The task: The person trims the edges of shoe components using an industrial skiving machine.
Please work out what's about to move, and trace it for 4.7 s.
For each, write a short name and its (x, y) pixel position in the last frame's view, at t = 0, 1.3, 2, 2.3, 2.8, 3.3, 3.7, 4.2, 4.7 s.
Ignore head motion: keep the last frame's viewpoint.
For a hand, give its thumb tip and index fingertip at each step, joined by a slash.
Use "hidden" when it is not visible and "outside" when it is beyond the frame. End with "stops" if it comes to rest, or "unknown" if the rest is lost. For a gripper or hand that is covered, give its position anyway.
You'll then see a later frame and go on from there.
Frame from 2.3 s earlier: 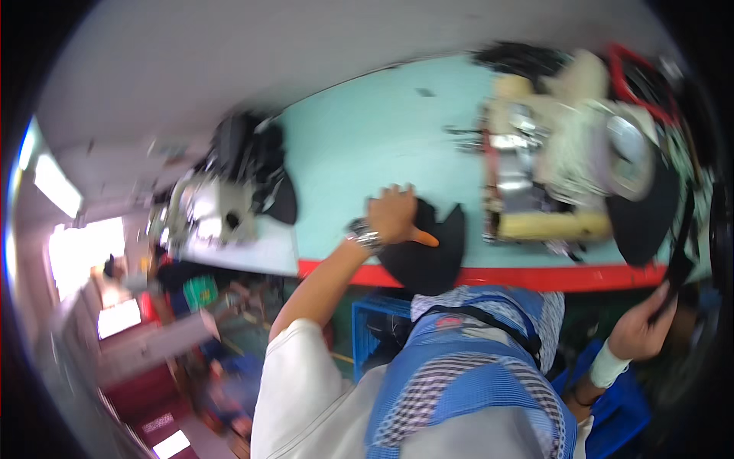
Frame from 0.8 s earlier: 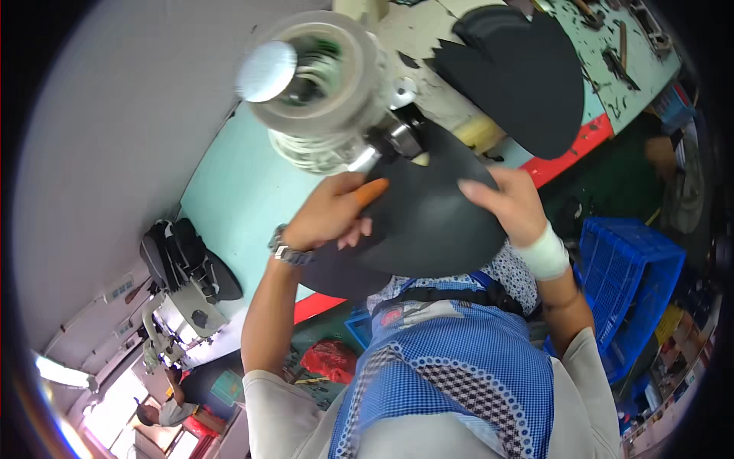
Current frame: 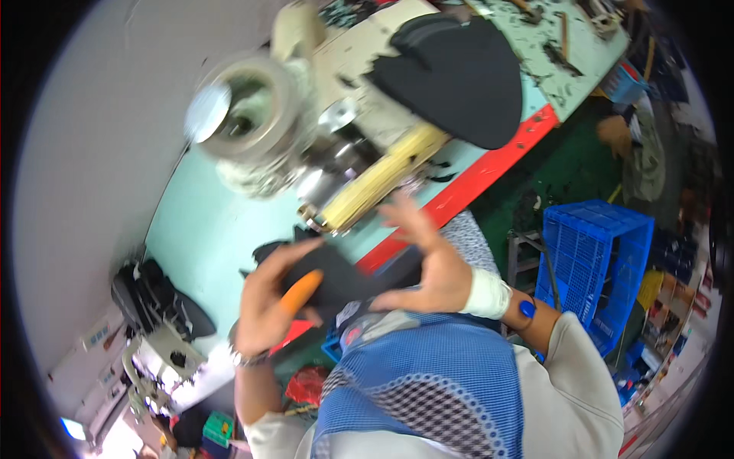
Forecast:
black leather shoe piece: (346, 279) (492, 64) (466, 87) (466, 87) (466, 87) hidden hidden hidden hidden
black leather shoe piece: hidden (307, 278) (313, 278) (386, 267) (391, 217) (469, 86) (469, 86) hidden hidden
black leather shoe piece: hidden hidden hidden hidden (315, 282) (305, 282) (376, 218) (484, 77) (470, 84)
black leather shoe piece: hidden hidden hidden hidden hidden hidden (300, 293) (304, 279) (300, 269)
left hand: (311, 276)/(315, 251) (296, 269)/(269, 241) (305, 286)/(304, 253) (322, 243)/(329, 238) (335, 197)/(325, 218) (275, 294)/(275, 283) (325, 206)/(329, 225) (285, 283)/(252, 259) (291, 281)/(288, 263)
right hand: (385, 305)/(402, 198) (503, 160)/(502, 116) (370, 360)/(354, 245) (395, 294)/(389, 252) (420, 220)/(418, 220) (359, 280)/(354, 242) (408, 208)/(401, 206) (500, 143)/(499, 118) (380, 299)/(366, 226)

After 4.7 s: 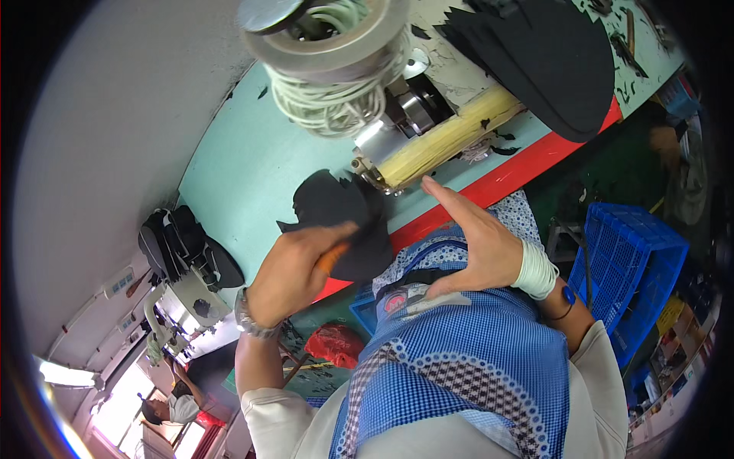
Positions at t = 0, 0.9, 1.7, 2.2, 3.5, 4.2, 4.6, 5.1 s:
black leather shoe piece: (347, 229) (535, 149) (564, 59) (564, 59) hidden hidden hidden hidden
black leather shoe piece: hidden (354, 226) (445, 205) (452, 194) (570, 65) hidden hidden hidden
black leather shoe piece: hidden hidden (361, 252) (361, 252) (471, 181) (558, 65) (558, 65) hidden
black leather shoe piece: hidden hidden hidden hidden (364, 239) (406, 254) (449, 183) (561, 58)
left hand: (336, 243)/(335, 222) (342, 164)/(332, 168) (392, 192)/(376, 191) (395, 145)/(385, 171) (395, 156)/(382, 182) (364, 234)/(366, 227) (392, 155)/(384, 179) (314, 232)/(293, 207)
right hand: (432, 274)/(428, 191) (562, 198)/(559, 177) (490, 199)/(483, 198) (486, 194)/(483, 191) (493, 209)/(488, 198) (440, 275)/(429, 235) (482, 159)/(472, 158) (530, 117)/(561, 73)

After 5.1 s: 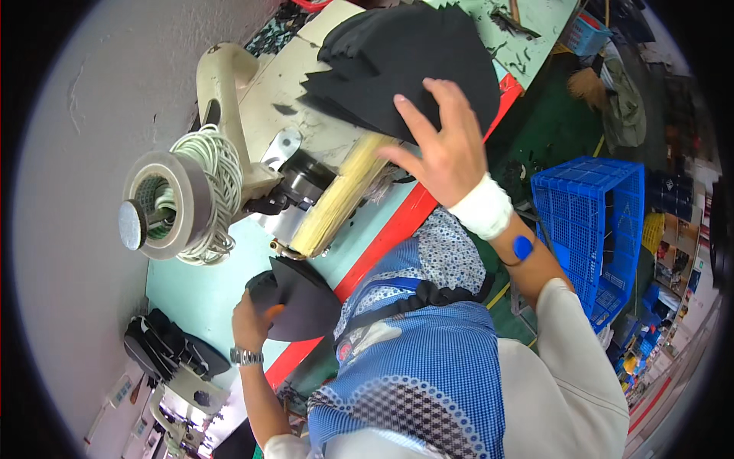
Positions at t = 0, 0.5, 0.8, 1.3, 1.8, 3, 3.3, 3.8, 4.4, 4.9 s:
black leather shoe piece: (298, 302) (341, 284) (344, 244) (409, 85) (409, 85) hidden hidden hidden hidden hidden
black leather shoe piece: hidden hidden (294, 320) (292, 299) (343, 301) (420, 78) (420, 78) (420, 78) hidden hidden
black leather shoe piece: hidden hidden hidden hidden hidden (299, 315) (354, 275) (365, 214) (420, 77) (420, 77)
black leather shoe piece: hidden hidden hidden hidden hidden hidden hidden (293, 300) (328, 306) (362, 232)
left hand: (272, 306)/(247, 290) (299, 275)/(304, 264) (299, 229)/(303, 244) (271, 311)/(254, 300) (298, 274)/(290, 241) (266, 325)/(268, 295) (297, 268)/(296, 275) (280, 234)/(279, 244) (293, 318)/(290, 311) (297, 226)/(300, 246)
right hand: (399, 150)/(411, 96) (380, 290)/(366, 263) (378, 225)/(373, 226) (385, 218)/(374, 177) (389, 270)/(372, 254) (351, 328)/(329, 284) (374, 252)/(367, 245) (412, 217)/(411, 213) (365, 313)/(345, 271) (386, 231)/(378, 230)

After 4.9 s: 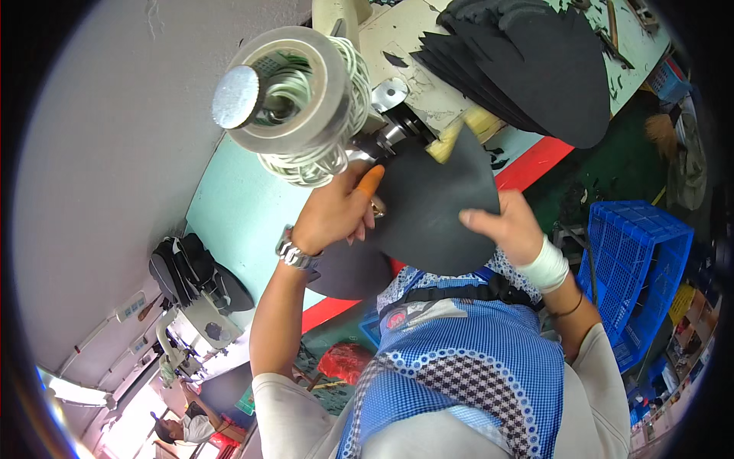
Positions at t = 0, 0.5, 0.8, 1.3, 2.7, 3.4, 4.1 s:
black leather shoe piece: (436, 207) (535, 71) (535, 71) (535, 71) hidden hidden hidden
black leather shoe piece: (350, 272) (339, 261) (361, 266) (424, 212) (540, 75) hidden hidden
black leather shoe piece: hidden hidden hidden (340, 279) (436, 205) (542, 77) (542, 77)
black leather shoe piece: hidden hidden hidden hidden (350, 263) (388, 271) (431, 217)
left hand: (372, 183)/(368, 204) (305, 257)/(293, 245) (330, 274)/(332, 267) (376, 186)/(369, 208) (371, 177)/(365, 199) (350, 258)/(347, 219) (380, 178)/(372, 206)
right hand: (464, 212)/(455, 208) (454, 229)/(454, 205) (413, 295)/(403, 240) (459, 202)/(451, 199) (467, 224)/(462, 214) (405, 332)/(439, 210) (456, 230)/(448, 225)

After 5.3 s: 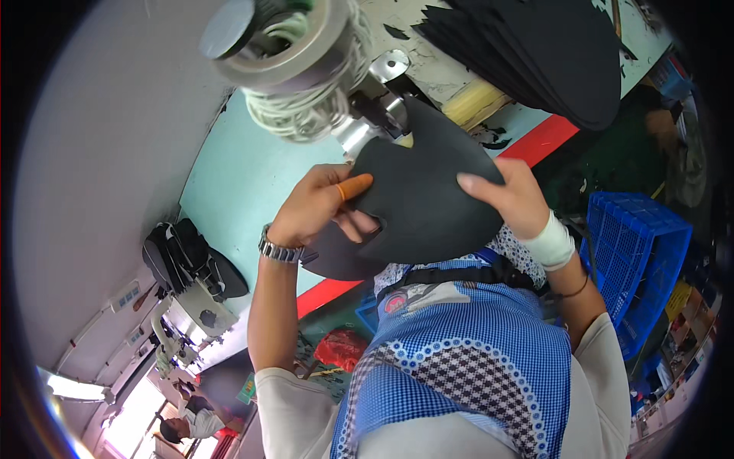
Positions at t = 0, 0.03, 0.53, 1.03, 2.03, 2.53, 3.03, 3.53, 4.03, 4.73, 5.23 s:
stack of black shoe pieces: (533, 55) (533, 55) (533, 55) (533, 55) (533, 55) (553, 45) outside (504, 10) outside (520, 8) (520, 8)
black leather shoe piece: (427, 193) (424, 189) (639, 117) (553, 50) hidden hidden hidden hidden hidden hidden hidden
black leather shoe piece: (342, 258) (342, 258) (342, 258) (356, 234) (623, 160) hidden hidden hidden hidden hidden hidden
black leather shoe piece: hidden hidden hidden hidden (340, 232) (340, 232) (340, 232) (340, 232) (340, 232) (320, 243) (361, 257)
left hand: (368, 175)/(373, 188) (367, 171)/(370, 188) (335, 231)/(298, 198) (312, 235)/(308, 218) (438, 198)/(449, 217) (485, 31)/(473, 30) (486, 44)/(421, 2) (494, 66)/(467, 49) (502, 193)/(479, 210) (355, 243)/(346, 236) (356, 338)/(346, 277)
right hand: (465, 197)/(455, 193) (466, 181)/(456, 182) (617, 148)/(626, 105) (429, 251)/(429, 215) (600, 198)/(608, 155) (607, 36)/(582, 25) (585, 25)/outside (564, 59)/(536, 2) outside (568, 158)/(568, 153) (401, 258)/(389, 249)

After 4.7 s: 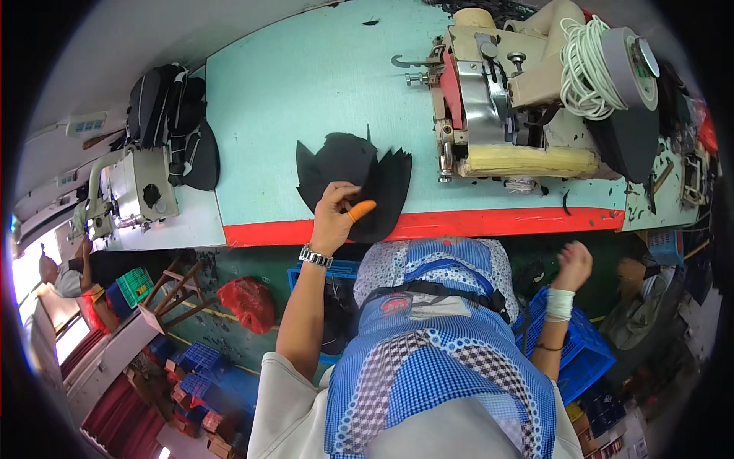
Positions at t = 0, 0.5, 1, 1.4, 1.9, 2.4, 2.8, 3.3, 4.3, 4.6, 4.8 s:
black leather shoe piece: (342, 181) (411, 215) (501, 222) (525, 200) (629, 130) (629, 130) (629, 130) (629, 130) hidden hidden hidden
black leather shoe piece: hidden (337, 173) (337, 173) (337, 173) (351, 194) (424, 202) (494, 201) (595, 211) (628, 141) hidden hidden
black leather shoe piece: hidden hidden hidden hidden hidden hidden (408, 192) (408, 192) (509, 197) (627, 218) (644, 146)
black leather shoe piece: hidden hidden hidden hidden hidden hidden hidden hidden (459, 183) (459, 183) (409, 175)
left hand: (365, 202)/(359, 191) (345, 296)/(359, 228) (465, 182)/(451, 185) (493, 143)/(471, 152) (349, 195)/(343, 133) (418, 183)/(425, 151) (465, 162)/(440, 168) (427, 153)/(415, 124) (487, 148)/(463, 162) (394, 162)/(386, 136) (343, 160)/(343, 143)
right hand: (570, 242)/(570, 239) (445, 237)/(431, 224) (532, 242)/(522, 231) (543, 217)/(533, 208) (602, 149)/(621, 140) (492, 256)/(547, 184) (528, 224)/(516, 217) (605, 246)/(608, 227) (536, 210)/(525, 200) (612, 261)/(613, 253) (623, 198)/(642, 194)

